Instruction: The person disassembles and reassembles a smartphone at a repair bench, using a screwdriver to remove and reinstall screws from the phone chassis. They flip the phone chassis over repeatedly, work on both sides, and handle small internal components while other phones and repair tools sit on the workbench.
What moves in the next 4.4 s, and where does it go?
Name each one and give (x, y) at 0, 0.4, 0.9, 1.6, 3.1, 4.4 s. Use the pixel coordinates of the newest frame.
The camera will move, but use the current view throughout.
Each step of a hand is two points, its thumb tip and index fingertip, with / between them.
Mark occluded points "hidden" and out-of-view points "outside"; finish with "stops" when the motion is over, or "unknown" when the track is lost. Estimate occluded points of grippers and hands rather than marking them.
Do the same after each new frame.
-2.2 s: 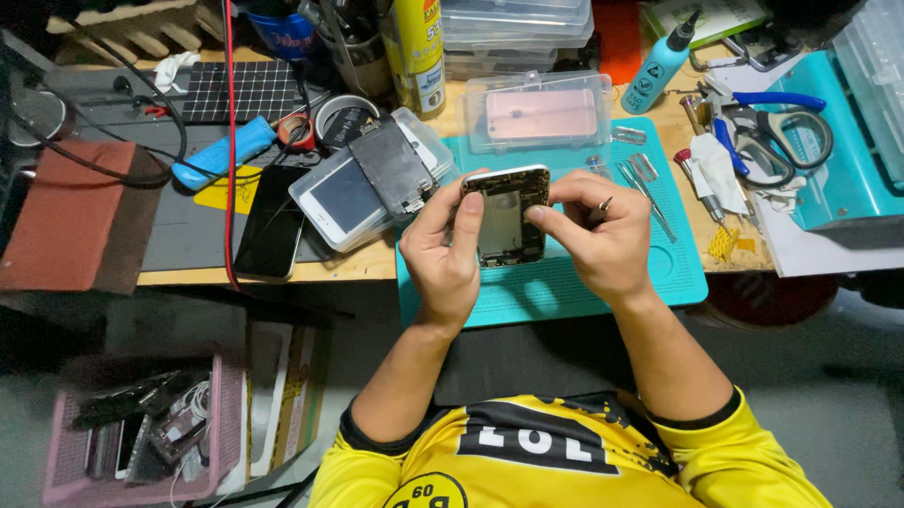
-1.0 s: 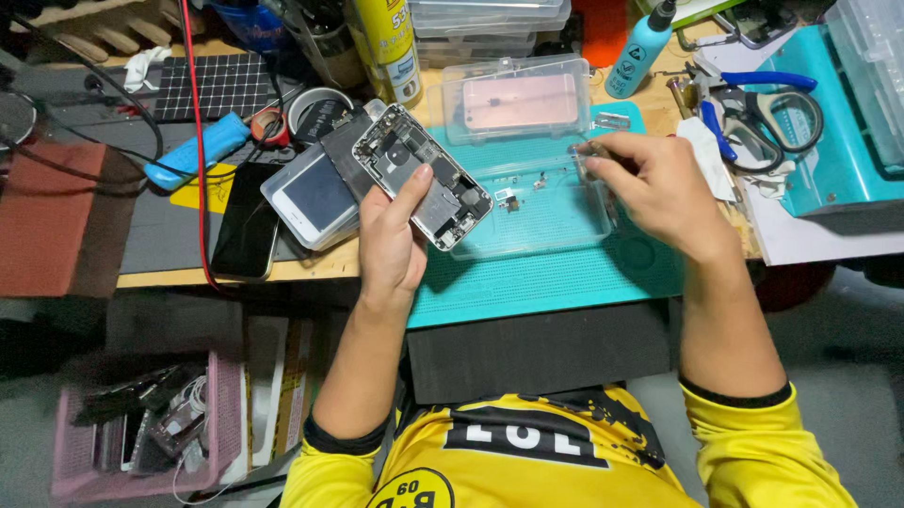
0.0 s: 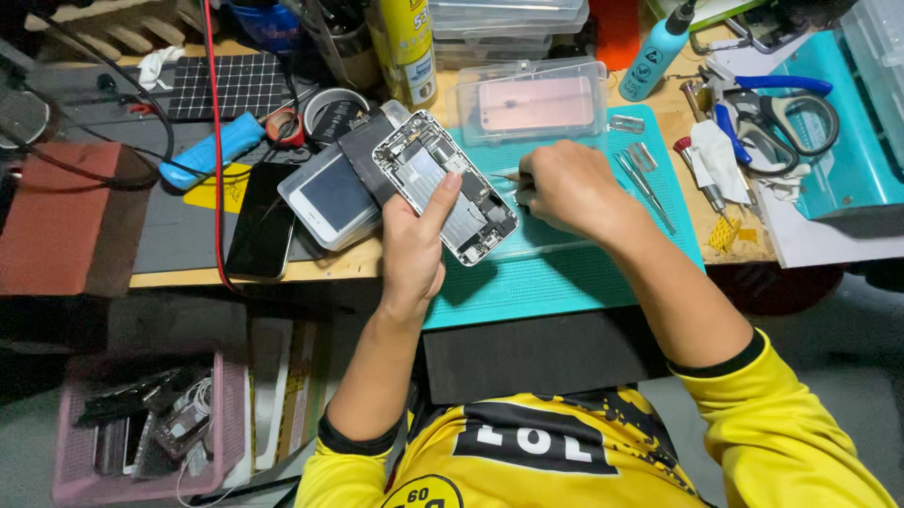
open smartphone chassis: (445, 188) (443, 193) (444, 196) (464, 204) (471, 205) (465, 195)
bronze precision screwdriver: (523, 179) (520, 182) (548, 155) (538, 169) (556, 158) (560, 191)
left hand: (451, 182)/(456, 170) (452, 187)/(451, 169) (457, 189)/(455, 170) (475, 200)/(476, 178) (482, 202)/(488, 187) (461, 188)/(468, 166)
right hand: (528, 196)/(531, 183) (529, 196)/(530, 185) (532, 169)/(543, 164) (514, 185)/(514, 176) (515, 183)/(522, 165) (521, 195)/(518, 192)

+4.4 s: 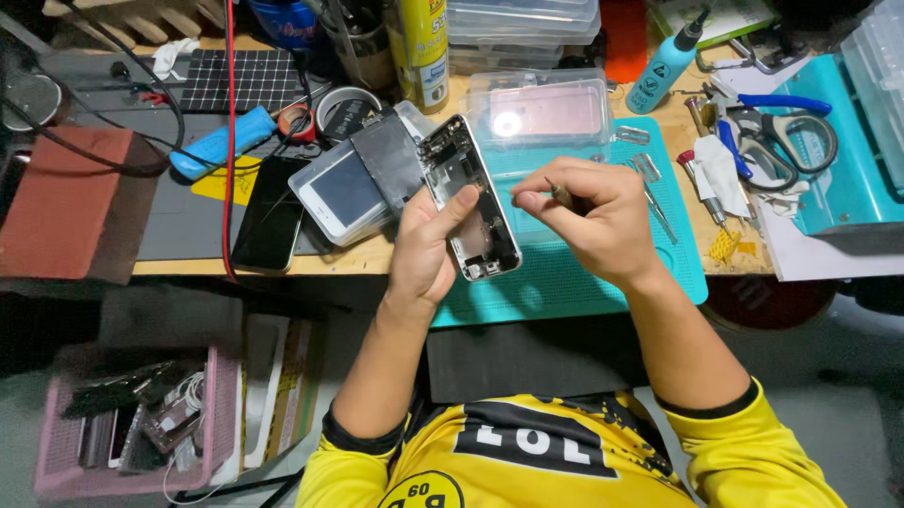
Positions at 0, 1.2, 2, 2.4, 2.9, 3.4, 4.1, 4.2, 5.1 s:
open smartphone chassis: (470, 198) (460, 195) (457, 208) (442, 201) (446, 203) (443, 207) (434, 214) (435, 213) (433, 221)
bronze precision screwdriver: (565, 198) (555, 175) (555, 183) (546, 200) (547, 192) (547, 190) (539, 198) stops
left hand: (468, 190)/(474, 170) (485, 195)/(477, 182) (498, 210)/(483, 182) (489, 210)/(482, 185) (489, 214)/(486, 184) (493, 216)/(488, 189) (487, 217)/(484, 196) (485, 220)/(482, 195) (485, 228)/(478, 200)
right hand: (527, 200)/(524, 197) (529, 190)/(522, 188) (518, 195)/(514, 190) (509, 209)/(505, 202) (511, 202)/(503, 199) (508, 206)/(500, 199) (503, 208)/(493, 202) (504, 210)/(494, 201) (504, 217)/(496, 208)

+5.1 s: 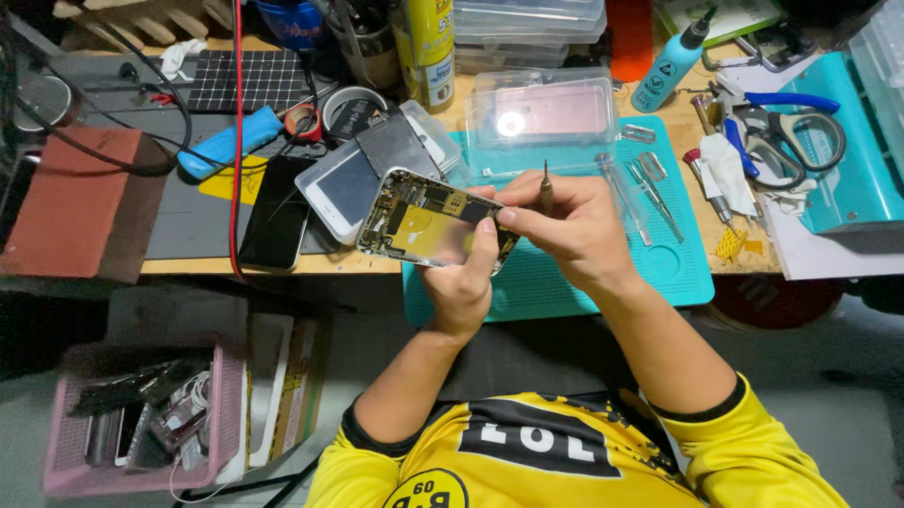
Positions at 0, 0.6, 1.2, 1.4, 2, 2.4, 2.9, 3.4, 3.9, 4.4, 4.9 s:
open smartphone chassis: (438, 220) (439, 218) (435, 215) (436, 217) (441, 217) (438, 214) (440, 215) (452, 208) (456, 211) (457, 214) (504, 208)
bronze precision screwdriver: (547, 195) (548, 191) (545, 195) (545, 193) (547, 189) (545, 190) (548, 194) (554, 183) (554, 179) (554, 183) (599, 142)
left hand: (490, 227)/(483, 199) (492, 223)/(485, 199) (486, 219)/(481, 196) (488, 222)/(483, 198) (491, 224)/(484, 198) (490, 221)/(478, 196) (490, 220)/(488, 199) (486, 216)/(462, 179) (482, 209)/(461, 176) (484, 212)/(458, 179) (419, 217)/(470, 173)
right hand: (509, 216)/(501, 207) (508, 216)/(503, 206) (507, 214)/(499, 204) (506, 215)/(500, 207) (507, 215)/(506, 208) (505, 214)/(502, 206) (507, 212)/(501, 203) (514, 199)/(509, 193) (521, 195)/(510, 189) (517, 198)/(509, 197) (543, 168)/(546, 136)

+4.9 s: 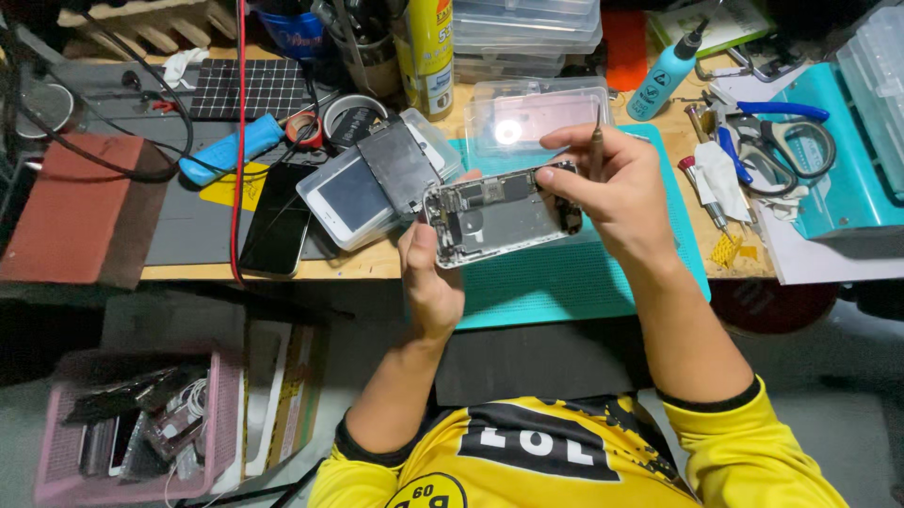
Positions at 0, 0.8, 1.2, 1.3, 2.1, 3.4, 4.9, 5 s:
open smartphone chassis: (503, 214) (505, 190) (517, 189) (523, 189) (516, 202) (521, 206) (505, 231) (502, 227)
bronze precision screwdriver: (596, 150) (570, 169) (564, 169) (568, 175) (561, 190) (566, 180) (582, 164) (582, 166)
left hand: (419, 223)/(470, 179) (474, 192)/(469, 176) (490, 195)/(482, 175) (488, 195)/(486, 174) (480, 197)/(479, 191) (489, 196)/(484, 192) (498, 197)/(498, 190) (501, 189)/(500, 178)
right hand: (542, 175)/(545, 143) (517, 193)/(523, 161) (507, 188)/(523, 157) (512, 191)/(524, 161) (503, 204)/(516, 174) (501, 195)/(522, 175) (534, 167)/(530, 169) (543, 170)/(540, 178)

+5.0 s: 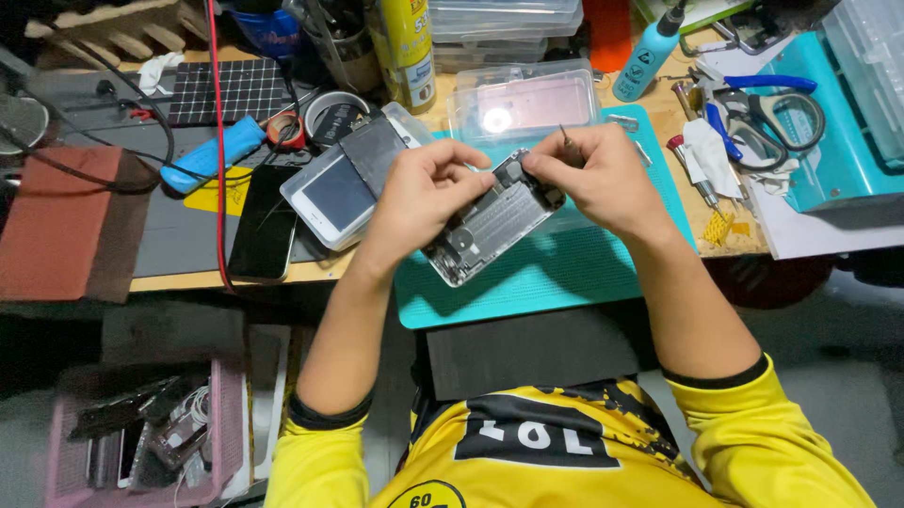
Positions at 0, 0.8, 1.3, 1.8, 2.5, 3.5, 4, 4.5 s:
open smartphone chassis: (493, 217) (489, 157) (497, 170) (493, 172) (453, 187) (443, 210) (449, 212) (491, 213)
bronze precision screwdriver: (571, 151) (604, 137) (605, 150) (596, 152) (620, 144) (534, 172) (544, 161) (559, 146)
small black phone component: hidden hidden hidden hidden (552, 181) (530, 171) (520, 166) (522, 163)
left hand: (490, 179)/(488, 168) (504, 174)/(513, 158) (516, 191)/(529, 180) (514, 188)/(518, 171) (445, 180)/(458, 171) (423, 194)/(432, 171) (437, 196)/(382, 141) (500, 187)/(497, 168)
right hand: (532, 158)/(529, 166) (562, 136)/(553, 138) (556, 155)/(559, 155) (547, 161)/(549, 156) (635, 131)/(607, 89) (517, 190)/(538, 181) (530, 167)/(544, 173) (535, 160)/(537, 170)

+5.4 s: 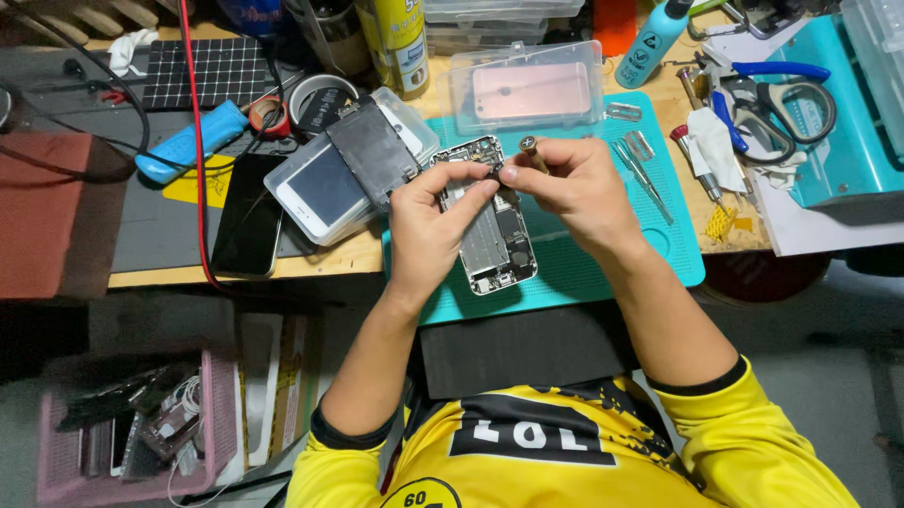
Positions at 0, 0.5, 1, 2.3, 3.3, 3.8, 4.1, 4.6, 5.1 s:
open smartphone chassis: (484, 214) (482, 225) (485, 227) (481, 224) (483, 209) (489, 191) (497, 189) stops
bronze precision screwdriver: (535, 157) (530, 170) (532, 170) (530, 176) (537, 162) (523, 188) (501, 204) stops
small black phone component: (497, 172) (493, 184) (502, 190) (503, 189) (497, 170) (499, 155) (492, 147) hidden hidden
left hand: (491, 186)/(489, 173) (491, 195)/(487, 184) (499, 202)/(494, 189) (494, 196)/(493, 185) (487, 186)/(485, 171) (486, 191)/(449, 120) (507, 195)/(479, 135) stops
right hand: (510, 173)/(520, 182) (510, 184)/(502, 170) (510, 182)/(529, 189) (515, 185)/(513, 169) (516, 173)/(516, 167) (507, 164)/(513, 150) (500, 171)/(501, 148) stops

